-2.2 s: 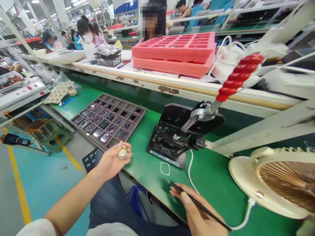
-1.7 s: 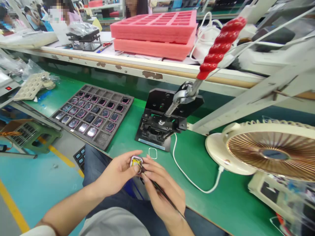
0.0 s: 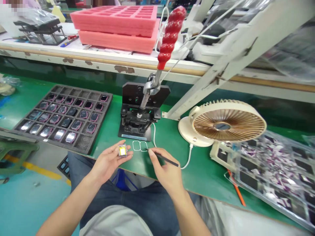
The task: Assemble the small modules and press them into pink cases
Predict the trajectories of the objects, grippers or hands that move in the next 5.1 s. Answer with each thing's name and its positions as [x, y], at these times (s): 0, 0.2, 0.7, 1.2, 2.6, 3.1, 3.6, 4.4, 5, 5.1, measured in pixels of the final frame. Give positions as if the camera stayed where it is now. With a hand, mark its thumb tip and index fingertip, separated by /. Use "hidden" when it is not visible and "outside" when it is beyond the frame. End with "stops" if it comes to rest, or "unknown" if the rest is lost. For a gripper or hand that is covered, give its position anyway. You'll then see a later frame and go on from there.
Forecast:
black tweezers: [163, 158] [172, 165] outside outside [163, 182] outside outside [160, 206] [169, 204] [168, 205]
small module with yellow-edged battery: [123, 151] [125, 154] [143, 170] [148, 171] [151, 169] [165, 191] [155, 183] [140, 171] [140, 175] [139, 175]
small pink and white insert: hidden hidden hidden [291, 199] [152, 174] hidden hidden hidden hidden hidden
left hand: [122, 146]/[126, 141] [126, 151]/[128, 143] [145, 167]/[143, 160] [149, 168]/[146, 161] [152, 174]/[152, 161] [164, 183]/[161, 176] unknown
right hand: [152, 151]/[150, 151] [168, 160]/[160, 161] [310, 221]/[294, 227] [286, 194]/[293, 201] [150, 176]/[153, 159] [236, 221]/[232, 218] outside [149, 185]/[149, 177] [150, 186]/[149, 180] [149, 187]/[146, 180]

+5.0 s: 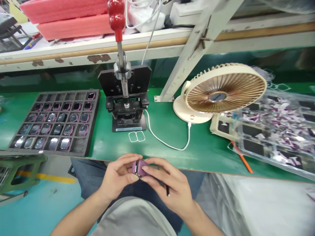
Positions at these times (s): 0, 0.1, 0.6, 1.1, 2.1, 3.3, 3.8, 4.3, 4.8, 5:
black tweezers: [167, 189] [166, 192] [159, 198] [158, 200] hidden [172, 133] outside [130, 134] [160, 144] [170, 156]
small module with yellow-edged battery: [83, 130] [83, 130] [83, 130] [83, 130] [83, 130] [83, 130] [83, 130] [83, 130] [87, 136] [90, 139]
pink case: [141, 168] [140, 168] [137, 169] [136, 170] [134, 168] [123, 132] [128, 116] hidden hidden hidden
red-handled press lever: [117, 14] [117, 14] [117, 14] [117, 14] [117, 14] [117, 14] [117, 21] [122, 86] [124, 95] [124, 95]
left hand: [138, 179]/[137, 159] [138, 178]/[137, 158] [135, 178]/[135, 159] [134, 181]/[133, 160] [129, 167]/[132, 158] [122, 136]/[126, 132] [125, 120]/[131, 117] [101, 148]/[111, 144] [85, 132]/[85, 126] [85, 133]/[87, 124]
right hand: [147, 176]/[143, 170] [146, 177]/[141, 172] [144, 177]/[138, 171] [146, 176]/[136, 173] [136, 173]/[136, 169] [146, 121]/[143, 126] outside [115, 104]/[103, 103] [152, 138]/[146, 147] [155, 144]/[153, 151]

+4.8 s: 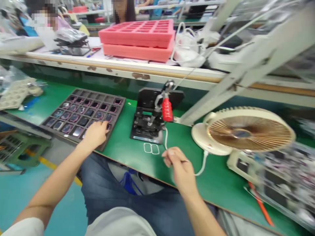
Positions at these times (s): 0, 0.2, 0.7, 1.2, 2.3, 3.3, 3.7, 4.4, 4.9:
black tweezers: [181, 161] [188, 176] [172, 179] [166, 190] [176, 177] [189, 159] [250, 194] hidden hidden
small module with yellow-edged battery: [112, 134] [115, 137] [125, 148] [141, 164] [137, 157] [153, 158] [150, 160] [158, 176] [161, 175]
left hand: [107, 130]/[108, 125] [108, 131]/[110, 124] [122, 145]/[126, 139] [146, 164]/[147, 158] [140, 154]/[139, 150] [159, 153]/[160, 154] [152, 157]/[152, 152] [160, 170]/[157, 166] [161, 168]/[161, 161]
right hand: [174, 153]/[165, 161] [174, 160]/[170, 167] [157, 169]/[155, 167] [149, 176]/[148, 170] [162, 164]/[162, 160] [178, 150]/[173, 154] [246, 181]/[226, 173] [289, 188]/[304, 193] [312, 189]/[314, 191]

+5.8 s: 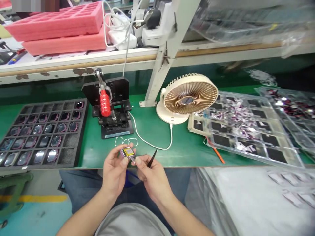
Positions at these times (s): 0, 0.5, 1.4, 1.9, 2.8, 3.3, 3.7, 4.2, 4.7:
black tweezers: [152, 159] [149, 161] [220, 201] [194, 193] [150, 180] [156, 191] [155, 196] [142, 193] [140, 190]
small module with yellow-edged battery: [128, 153] [127, 154] [132, 163] [131, 163] [128, 163] [129, 168] hidden hidden hidden
pink case: hidden hidden hidden outside [133, 163] [134, 167] [133, 168] [129, 165] [128, 172]
left hand: [128, 157]/[124, 146] [127, 160]/[121, 152] [134, 163]/[132, 153] unknown
right hand: [137, 158]/[137, 163] [134, 157]/[134, 162] [221, 186]/[200, 193] [303, 202]/[313, 206] [137, 170]/[136, 167] [140, 176]/[135, 171] [141, 178]/[134, 173] [140, 176]/[129, 168] [130, 175]/[131, 180]

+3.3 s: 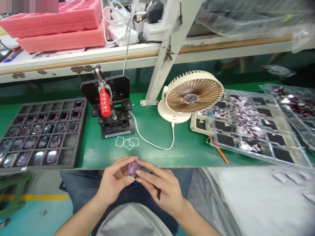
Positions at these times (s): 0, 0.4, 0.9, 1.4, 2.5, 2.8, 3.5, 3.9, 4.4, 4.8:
black tweezers: [158, 193] [157, 198] [144, 196] [142, 192] hidden hidden hidden hidden hidden [84, 141]
pink case: hidden hidden hidden hidden hidden hidden hidden [136, 138] [71, 140] [72, 142]
pink case: [135, 169] [134, 170] [131, 166] [129, 174] [112, 139] [114, 135] [97, 133] hidden hidden hidden
red-handled press lever: [105, 104] [105, 104] [105, 104] [105, 104] [105, 104] [103, 87] [79, 33] stops
left hand: [133, 179]/[133, 160] [134, 180]/[133, 160] [130, 172]/[132, 157] [127, 173]/[126, 164] [111, 142]/[116, 137] [113, 135]/[117, 132] [97, 138]/[100, 132] [113, 127]/[121, 122] [122, 128]/[122, 122] unknown
right hand: [141, 177]/[136, 173] [143, 180]/[136, 175] [141, 177]/[131, 170] [131, 177]/[132, 181] [111, 125]/[110, 115] [83, 86]/[79, 70] [116, 124]/[113, 121] [135, 144]/[132, 135] [69, 145]/[71, 141] [64, 129]/[75, 132]

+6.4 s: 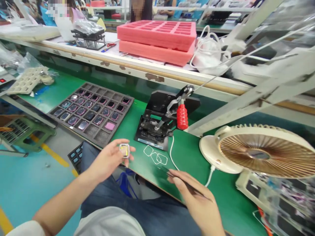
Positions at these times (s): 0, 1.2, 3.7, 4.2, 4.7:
black tweezers: [186, 184] [164, 200] [305, 207] [267, 202] [217, 197]
small module with yellow-edged battery: [124, 151] [140, 165] [138, 163] [140, 157] [143, 150]
left hand: [126, 148]/[128, 142] [148, 167]/[148, 158] [137, 158]/[138, 147] unknown
right hand: [170, 178]/[167, 174] [147, 180]/[144, 179] [305, 207]/[314, 227] unknown

